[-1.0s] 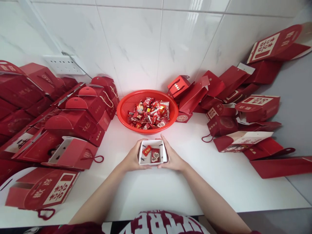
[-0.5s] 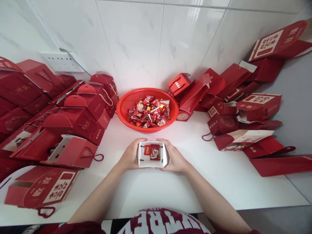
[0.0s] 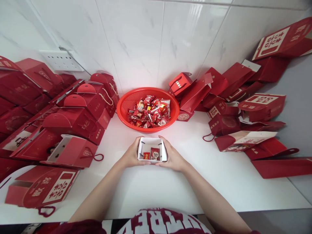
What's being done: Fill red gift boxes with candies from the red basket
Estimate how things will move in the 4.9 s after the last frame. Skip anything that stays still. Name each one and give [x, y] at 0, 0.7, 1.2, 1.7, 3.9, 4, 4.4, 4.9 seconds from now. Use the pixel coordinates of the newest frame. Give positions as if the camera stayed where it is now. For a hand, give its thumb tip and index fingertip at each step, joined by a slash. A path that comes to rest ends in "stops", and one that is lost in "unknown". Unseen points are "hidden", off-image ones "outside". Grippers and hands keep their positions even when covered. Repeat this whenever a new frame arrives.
right hand: [156, 166]/[160, 136] [156, 160]/[158, 135] [156, 161]/[159, 137] [156, 165]/[158, 140] [154, 164]/[158, 137] [155, 166]/[159, 136] [174, 132]/[172, 121] [147, 123]/[148, 121]

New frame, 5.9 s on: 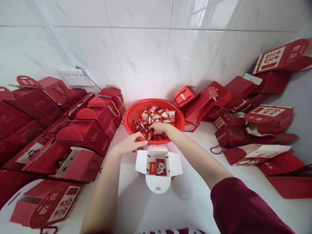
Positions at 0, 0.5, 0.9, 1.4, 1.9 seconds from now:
left hand: [149, 141]/[144, 142] [149, 142]/[144, 143] [148, 141]/[144, 142] [154, 138]/[150, 143] [151, 130]/[149, 138]
right hand: [153, 134]/[148, 132] [150, 135]/[152, 134] [149, 128]/[149, 129] [161, 130]/[165, 132] [154, 149]/[156, 149]

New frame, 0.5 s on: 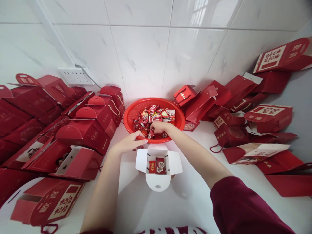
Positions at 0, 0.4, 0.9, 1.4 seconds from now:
left hand: [148, 140]/[144, 141] [148, 140]/[144, 141] [154, 137]/[150, 142] [151, 129]/[149, 137]
right hand: [150, 134]/[151, 133] [148, 127]/[149, 128] [161, 129]/[165, 131] [154, 147]/[156, 147]

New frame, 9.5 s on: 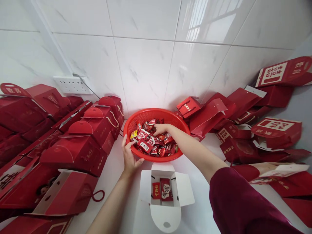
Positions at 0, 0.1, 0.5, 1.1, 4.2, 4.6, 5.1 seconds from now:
left hand: [144, 159]/[135, 143] [145, 160]/[135, 142] [144, 159]/[135, 143] [144, 159]/[135, 143] [165, 206]/[165, 181] [161, 206]/[160, 174] [164, 204]/[163, 180]
right hand: [150, 134]/[151, 134] [147, 134]/[147, 134] [151, 135]/[149, 132] [161, 132]/[157, 129] [181, 129]/[175, 122] [153, 138]/[152, 136] [166, 132]/[158, 128]

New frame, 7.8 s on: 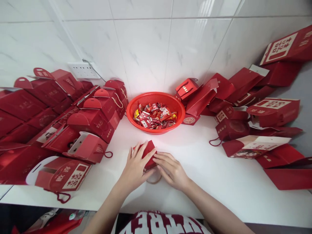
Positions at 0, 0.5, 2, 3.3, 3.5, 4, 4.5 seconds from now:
red gift box with white interior and rope handle: [148, 157] [125, 162] [126, 169] [82, 149] [81, 149] [69, 147] [74, 148]
left hand: [154, 167]/[156, 150] [128, 166]/[127, 148] [95, 141]/[86, 137] [79, 150]/[83, 143] [65, 156]/[73, 150] [52, 148]/[58, 138] [81, 151]/[61, 136]
right hand: [160, 167]/[153, 160] [170, 161]/[163, 158] [143, 181]/[139, 161] [83, 160]/[79, 146] [85, 161]/[80, 148] [68, 160]/[59, 148] [99, 166]/[94, 158]

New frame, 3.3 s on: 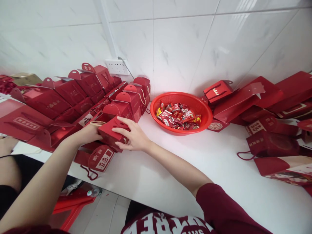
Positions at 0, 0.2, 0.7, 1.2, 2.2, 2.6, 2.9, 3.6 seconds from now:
red gift box with white interior and rope handle: [114, 133] [114, 134] [106, 130] [109, 131] [113, 127] stops
left hand: [109, 134]/[112, 129] [100, 137]/[104, 133] [93, 128]/[96, 120] [113, 135]/[99, 119] [117, 132]/[98, 110] [166, 148]/[170, 139] [171, 147]/[173, 136] [172, 146]/[174, 137]
right hand: [115, 143]/[112, 130] [116, 144]/[112, 132] [102, 141]/[97, 129] [123, 152]/[119, 143] [173, 153]/[168, 145] [310, 161]/outside outside [247, 135]/[269, 131]

